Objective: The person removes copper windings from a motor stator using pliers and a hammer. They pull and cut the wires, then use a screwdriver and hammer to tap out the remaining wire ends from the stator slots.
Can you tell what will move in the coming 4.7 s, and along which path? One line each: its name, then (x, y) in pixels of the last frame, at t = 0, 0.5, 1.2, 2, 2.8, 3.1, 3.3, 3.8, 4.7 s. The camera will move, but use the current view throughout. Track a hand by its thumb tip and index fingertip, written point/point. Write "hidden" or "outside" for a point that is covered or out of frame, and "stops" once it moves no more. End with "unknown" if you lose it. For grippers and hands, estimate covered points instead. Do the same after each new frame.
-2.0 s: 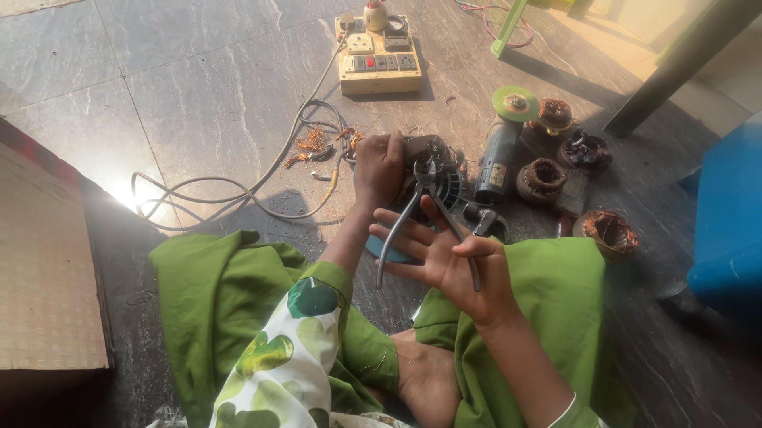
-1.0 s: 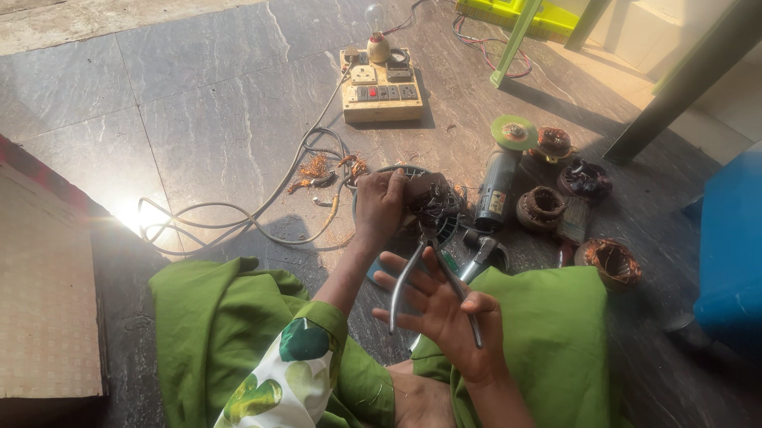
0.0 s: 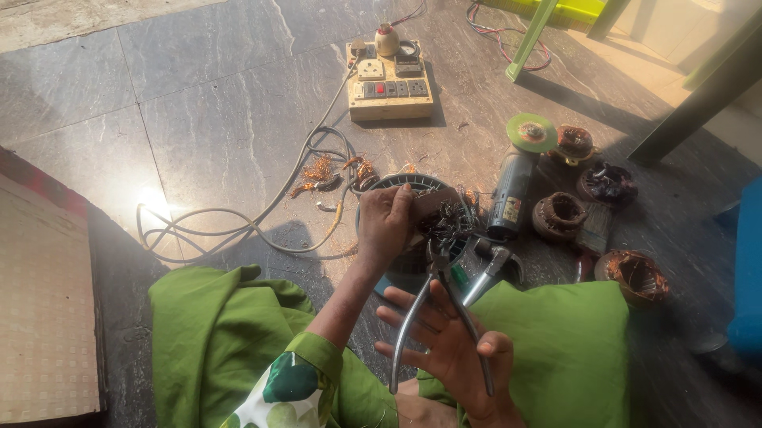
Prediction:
metal cutting pliers: (437, 269) (435, 258) (430, 280) (446, 333) (447, 303) (436, 267) (436, 248) (438, 249) (456, 278)
rusty motor stator with copper windings: (431, 213) (428, 222) (420, 237) (427, 244) (421, 245) (425, 233) (425, 224) (429, 221) (432, 233)
left hand: (405, 184)/(414, 211) (403, 193)/(409, 220) (413, 196)/(408, 221) (417, 199)/(412, 228) (412, 202)/(414, 224) (416, 194)/(415, 220) (416, 182)/(413, 211) (420, 179)/(422, 205) (436, 189)/(436, 199)
right hand: (487, 347)/(431, 282) (460, 289)/(433, 274) (420, 317)/(440, 301) (479, 390)/(449, 363) (460, 374)/(449, 339) (441, 333)/(423, 288) (432, 307)/(420, 267) (450, 291)/(420, 257) (497, 337)/(443, 290)

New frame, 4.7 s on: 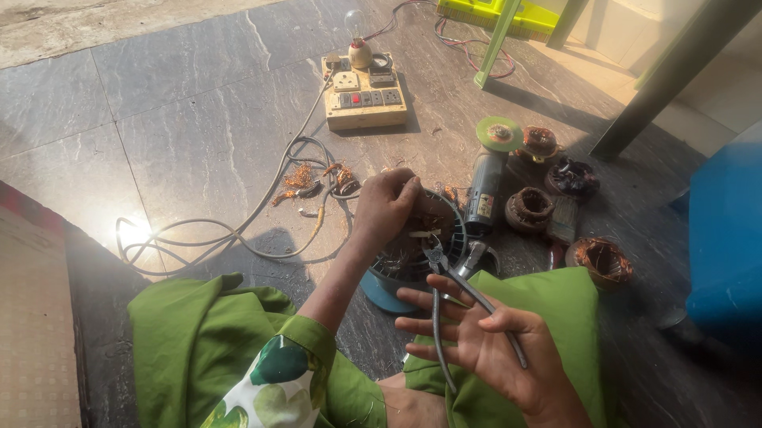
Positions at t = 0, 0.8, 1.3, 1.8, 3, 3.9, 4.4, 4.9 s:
metal cutting pliers: (439, 265) (478, 207) (465, 269) (450, 276) (467, 260) (464, 258) (452, 267) (445, 315)
rusty motor stator with copper windings: (414, 226) (425, 225) (423, 232) (424, 236) (424, 237) (423, 237) (427, 242) (429, 243)
left hand: (415, 181)/(416, 192) (425, 178)/(423, 192) (429, 182)/(429, 197) (432, 192)/(427, 209) (431, 194)/(429, 215) stops
right hand: (485, 320)/(427, 279) (478, 257)/(481, 240) (478, 314)/(462, 296) (488, 337)/(459, 313) (526, 305)/(485, 279) (499, 292)/(481, 285) (461, 319)/(475, 320) (431, 371)/(451, 376)

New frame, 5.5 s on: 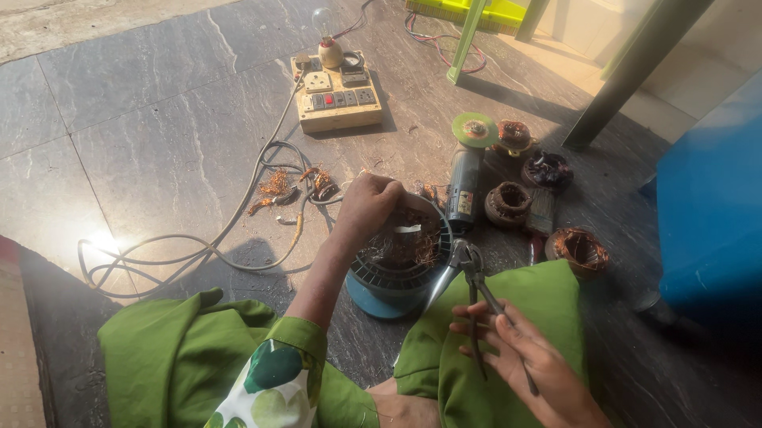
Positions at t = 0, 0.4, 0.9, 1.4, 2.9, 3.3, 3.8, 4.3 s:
metal cutting pliers: (473, 273) (446, 254) (444, 258) (438, 241) (441, 275) (492, 322) (444, 220) (426, 238)
rusty motor stator with copper windings: (401, 228) (402, 236) (401, 241) (398, 236) (394, 232) (360, 201) (350, 234) (350, 239)
blue round vented motor housing: (395, 264) (395, 264) (395, 264) (395, 264) (395, 264) (362, 241) (349, 262) (348, 264)
tangled tuft of copper wire: (426, 251) (426, 251) (426, 251) (426, 251) (414, 260) (468, 289) (416, 201) (416, 201)
left hand: (395, 184)/(399, 200) (396, 193)/(396, 217) (396, 197)/(395, 219) (391, 189)/(391, 212) (394, 181)/(388, 203) (347, 152)/(347, 177) (346, 184)/(345, 209) (340, 191)/(343, 214)
right hand: (503, 313)/(471, 307) (471, 289)/(452, 291) (472, 287)/(460, 292) (464, 253)/(449, 264) (471, 319)/(475, 308) (492, 390)/(500, 379) (443, 244)/(443, 238) (434, 272)/(427, 265)

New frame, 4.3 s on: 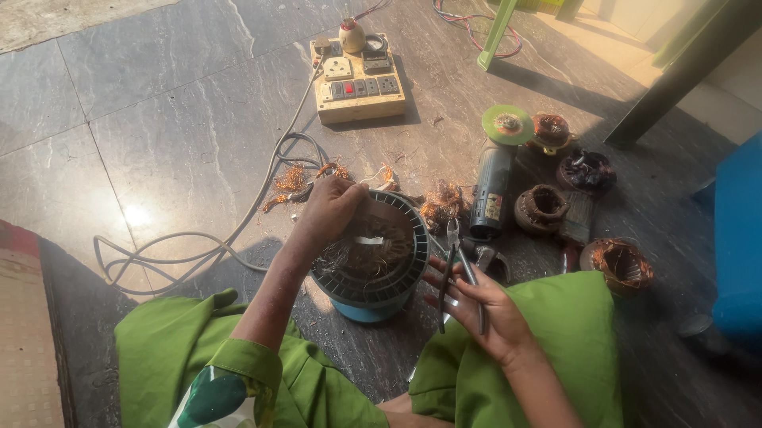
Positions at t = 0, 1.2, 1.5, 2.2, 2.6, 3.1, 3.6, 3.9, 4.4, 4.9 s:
metal cutting pliers: (454, 239) (406, 268) (409, 261) (379, 280) (377, 276) (373, 275) (419, 270) (413, 359) (489, 232) (452, 248)
rusty motor stator with copper windings: (371, 237) (374, 231) (382, 222) (382, 222) (381, 221) (375, 219) (375, 227) (370, 202) (386, 232) (389, 235)
blue round vented motor housing: (369, 269) (361, 269) (365, 263) (365, 263) (365, 263) (365, 263) (363, 272) (367, 247) (377, 276) (382, 274)
narrow bundle of copper wire: hidden hidden hidden hidden hidden hidden (374, 252) (396, 320) (477, 201) hidden
left hand: (363, 185)/(364, 210) (370, 179)/(371, 205) (369, 174)/(372, 201) (366, 176)/(365, 205) (364, 176)/(364, 203) (363, 172)/(363, 202) (390, 173)/(383, 196) (362, 144)/(361, 176) (386, 177)/(382, 202) (382, 185)/(383, 211)
right hand: (461, 276)/(453, 268) (456, 322)/(423, 294) (437, 329)/(413, 289) (428, 361)/(373, 299) (423, 350)/(372, 297) (389, 321)/(371, 300) (474, 304)/(465, 298) (436, 419)/(443, 427) (479, 291)/(469, 272) (451, 269)/(441, 253)

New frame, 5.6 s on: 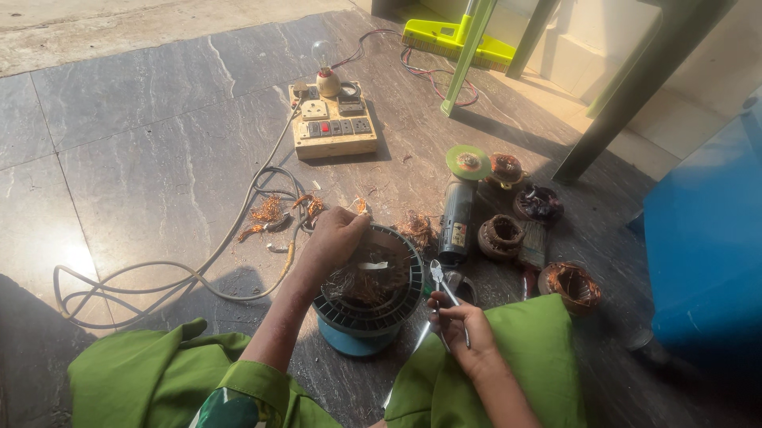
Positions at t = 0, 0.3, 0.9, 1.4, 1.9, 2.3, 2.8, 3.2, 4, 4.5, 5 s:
metal cutting pliers: (438, 278) (449, 282) (367, 322) (386, 335) (380, 308) (386, 324) (372, 309) (390, 333) (402, 325) (406, 305) (405, 288)
blue round vented motor housing: (366, 298) (366, 298) (366, 298) (366, 298) (366, 298) (366, 298) (366, 298) (366, 298) (361, 306) (357, 325) (357, 325)
left hand: (365, 217)/(366, 241) (364, 216)/(364, 241) (366, 211)/(363, 237) (367, 216)/(366, 243) (368, 217)/(363, 244) (367, 220)/(367, 247) (367, 220)/(365, 247) (368, 212)/(367, 237) (351, 216)/(361, 240) (391, 215)/(385, 212) (371, 220)/(333, 188)
right hand: (441, 308)/(430, 291) (450, 351)/(439, 310) (398, 399)/(359, 348) (426, 418)/(378, 366) (440, 374)/(384, 338) (452, 391)/(397, 355) (404, 334)/(392, 344) (388, 370)/(390, 386) (425, 352)/(425, 328) (432, 328)/(435, 324) (412, 322)/(422, 345)

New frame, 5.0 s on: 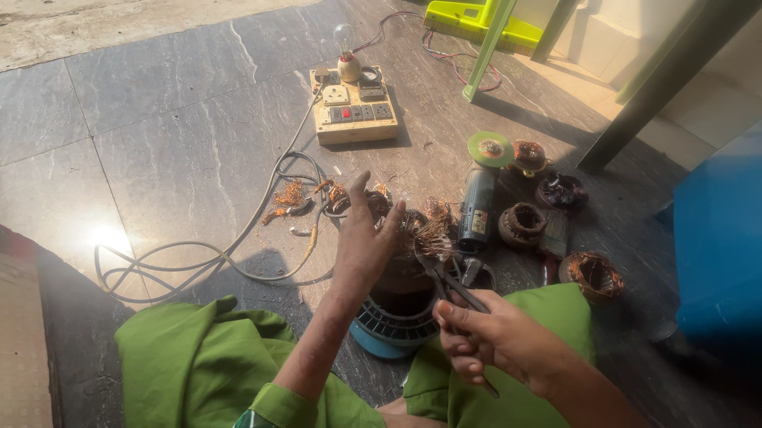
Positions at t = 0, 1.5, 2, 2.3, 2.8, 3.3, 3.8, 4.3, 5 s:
metal cutting pliers: (437, 271) (407, 343) (500, 307) (460, 308) (440, 309) (442, 303) (436, 295) (442, 313) (453, 320)
rusty motor stator with copper windings: (396, 241) (414, 271) (400, 283) (403, 281) (406, 275) (408, 277) (408, 278) (411, 279) (415, 278)
left hand: (402, 204)/(364, 172) (400, 241)/(402, 255) (395, 216)/(392, 249) (386, 240)/(395, 259) (392, 229)/(396, 248) (401, 232)/(408, 243) (398, 234)/(396, 255) (407, 252)/(402, 268) (411, 254)/(405, 274)
right hand: (443, 303)/(453, 326) (407, 411)/(402, 391) (506, 379)/(482, 332) (506, 386)/(467, 341) (504, 373)/(440, 331) (512, 356)/(454, 334) (492, 321)/(462, 320) (470, 329)/(454, 334) (485, 382)/(462, 360)

